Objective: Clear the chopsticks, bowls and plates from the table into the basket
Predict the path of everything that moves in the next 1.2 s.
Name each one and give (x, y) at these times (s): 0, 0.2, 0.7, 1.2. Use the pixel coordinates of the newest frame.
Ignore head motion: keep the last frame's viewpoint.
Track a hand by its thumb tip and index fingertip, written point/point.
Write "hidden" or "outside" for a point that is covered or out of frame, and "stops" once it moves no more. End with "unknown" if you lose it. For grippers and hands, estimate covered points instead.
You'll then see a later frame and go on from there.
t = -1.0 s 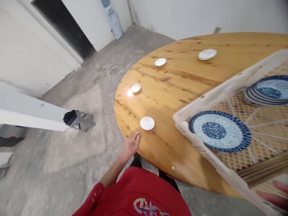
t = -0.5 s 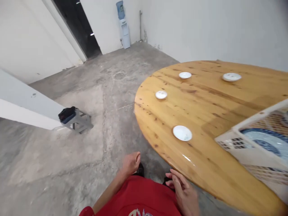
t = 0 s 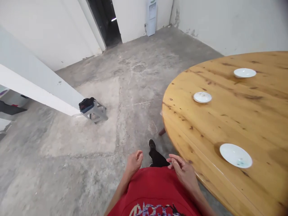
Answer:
left hand: (141, 153)/(143, 153) (140, 136)/(142, 137) (131, 111)/(132, 114) (129, 92)/(130, 94)
right hand: (171, 158)/(168, 156) (161, 143)/(159, 143) (161, 105)/(159, 108) (155, 87)/(153, 91)

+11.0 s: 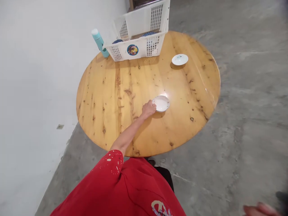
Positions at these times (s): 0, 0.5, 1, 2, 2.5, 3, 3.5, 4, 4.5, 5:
small white plates (stack): (161, 103) (158, 103) (158, 104) (162, 100) (181, 64) (181, 59) (179, 62) (182, 60) (182, 58) (182, 61)
left hand: (153, 104)/(154, 105) (152, 104)/(149, 102) (159, 107)/(155, 106) (162, 103)/(160, 103) (178, 69)/(175, 70) (179, 64)/(176, 66) stops

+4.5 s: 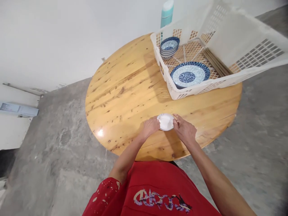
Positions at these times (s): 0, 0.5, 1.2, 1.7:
small white plates (stack): (166, 122) (163, 123) (169, 135) (168, 142)
right hand: (173, 122)/(174, 116) (169, 123)/(172, 123) (171, 134)/(170, 133) (167, 142)/(165, 137)

